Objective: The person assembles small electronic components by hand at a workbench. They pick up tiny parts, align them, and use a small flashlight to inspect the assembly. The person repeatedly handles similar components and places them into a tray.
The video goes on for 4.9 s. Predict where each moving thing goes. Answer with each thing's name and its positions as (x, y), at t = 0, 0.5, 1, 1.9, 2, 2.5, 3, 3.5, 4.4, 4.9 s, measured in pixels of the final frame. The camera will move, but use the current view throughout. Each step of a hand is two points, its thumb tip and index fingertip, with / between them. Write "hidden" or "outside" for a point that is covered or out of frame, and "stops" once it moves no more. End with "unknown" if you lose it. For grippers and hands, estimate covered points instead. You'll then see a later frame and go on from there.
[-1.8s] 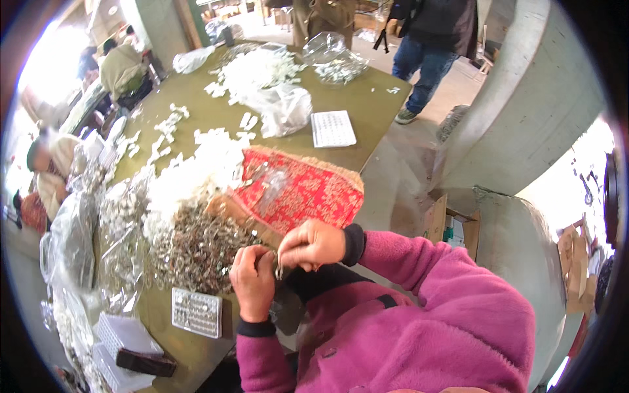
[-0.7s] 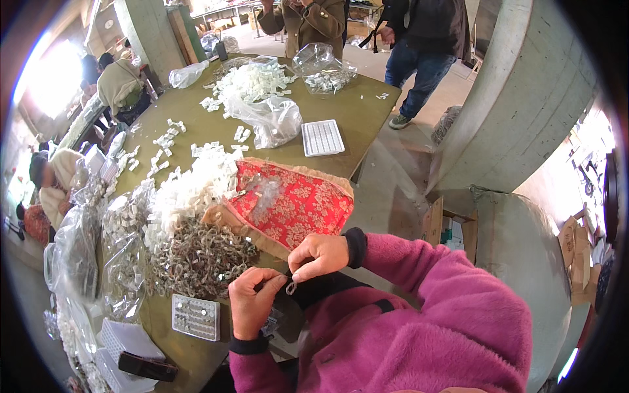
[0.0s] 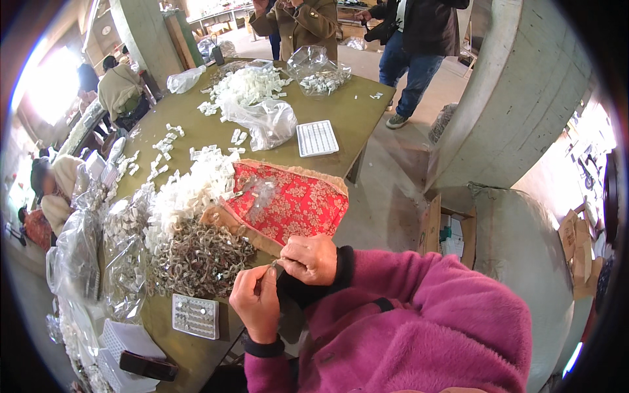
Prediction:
coiled LED wire string: (276, 264) (274, 270) (271, 269) (279, 265) (281, 267) (281, 275) (276, 290) (262, 287) (255, 276) (258, 312)
small white plastic battery case: hidden hidden hidden hidden hidden hidden hidden hidden (167, 256) (251, 317)
left hand: (270, 272)/(267, 270) (272, 274)/(263, 259) (277, 275)/(273, 275) (274, 282)/(270, 273) (275, 282)/(269, 273) (279, 290)/(271, 284) (271, 300)/(263, 299) (269, 302)/(255, 296) (173, 266)/(165, 255) (259, 319)/(249, 308)
right hand: (284, 262)/(288, 259) (275, 261)/(290, 269) (276, 272)/(269, 266) (283, 274)/(271, 262) (285, 276)/(275, 265) (286, 281)/(279, 276) (282, 291)/(281, 291) (268, 293)/(260, 288) (262, 275)/(257, 272) (261, 308)/(252, 304)

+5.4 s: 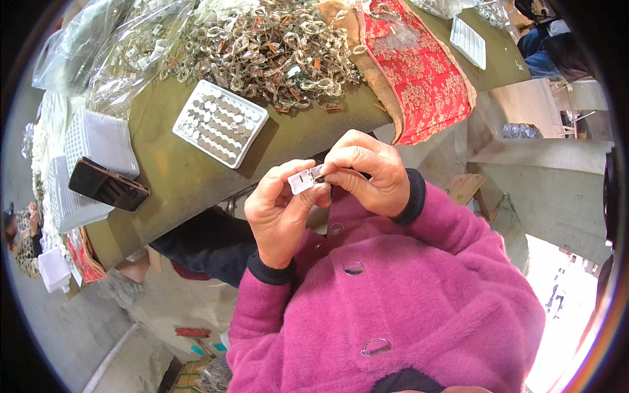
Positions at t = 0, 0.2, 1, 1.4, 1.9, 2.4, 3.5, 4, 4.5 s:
coiled LED wire string: (321, 179) (341, 163) (357, 150) (347, 161) (281, 176) (286, 179) hidden hidden (321, 165)
small white plastic battery case: (306, 179) (306, 161) (324, 161) (306, 155) (255, 183) (255, 170) (352, 142) (326, 144) (303, 150)
silver button cell batteries: hidden hidden hidden hidden hidden hidden (362, 151) (335, 155) (307, 159)
left hand: (322, 186)/(310, 161) (321, 170)/(312, 144) (341, 167)/(329, 142) (312, 161)/(313, 143) (263, 189)/(262, 172) (266, 181)/(263, 164) (358, 164)/(359, 142) (336, 176)/(338, 151) (310, 168)/(313, 150)
right hand: (329, 178)/(326, 166) (340, 165)/(338, 154) (353, 153)/(354, 141) (342, 140)/(335, 130) (250, 137)/(246, 125) (251, 128)/(255, 115) (370, 157)/(374, 141) (338, 168)/(337, 150) (318, 139)/(309, 130)

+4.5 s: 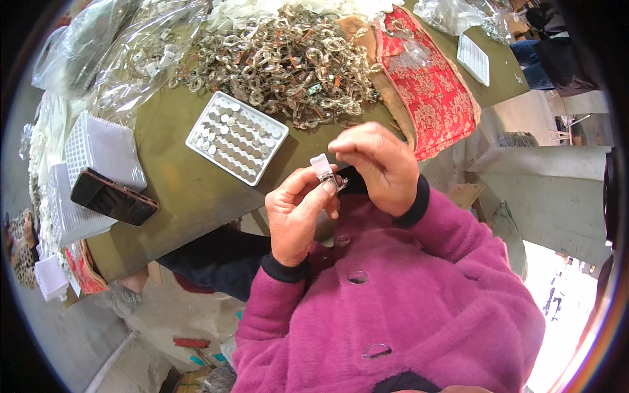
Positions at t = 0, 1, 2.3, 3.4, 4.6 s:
coiled LED wire string: (340, 184) (361, 166) hidden (417, 182) (403, 157)
small white plastic battery case: (322, 168) (346, 169) (377, 155) hidden (385, 141)
silver button cell batteries: (326, 178) (352, 175) hidden hidden hidden
left hand: (329, 186)/(332, 168) (356, 188)/(348, 161) (383, 166)/(379, 140) (397, 171)/(399, 150) (380, 143)/(371, 126)
right hand: (340, 158)/(333, 150) (365, 178)/(360, 181) (390, 161)/(380, 175) (401, 158)/(399, 172) (427, 93)/(425, 91)

